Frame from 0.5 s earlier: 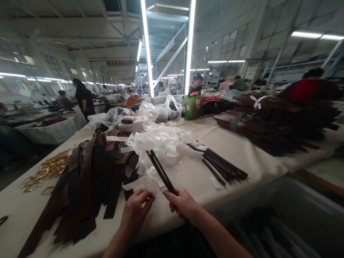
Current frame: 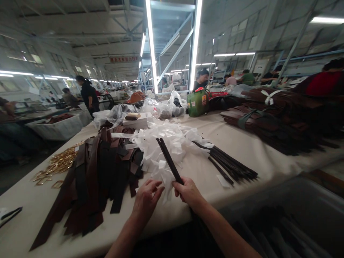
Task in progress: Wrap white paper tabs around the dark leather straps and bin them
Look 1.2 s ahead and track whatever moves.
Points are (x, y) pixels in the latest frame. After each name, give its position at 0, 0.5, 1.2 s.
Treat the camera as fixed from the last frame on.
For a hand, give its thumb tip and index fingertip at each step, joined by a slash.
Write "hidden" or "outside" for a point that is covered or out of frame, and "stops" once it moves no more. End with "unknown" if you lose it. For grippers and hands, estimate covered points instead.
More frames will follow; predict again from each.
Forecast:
pair of dark leather straps: (176, 174) (177, 175) (191, 170)
white paper tab: (163, 181) (165, 182) (177, 179)
left hand: (162, 187)/(163, 185) (165, 186)/(165, 193) (140, 174)/(129, 165)
right hand: (170, 181)/(173, 188) (171, 181)/(176, 190) (182, 172)/(186, 178)

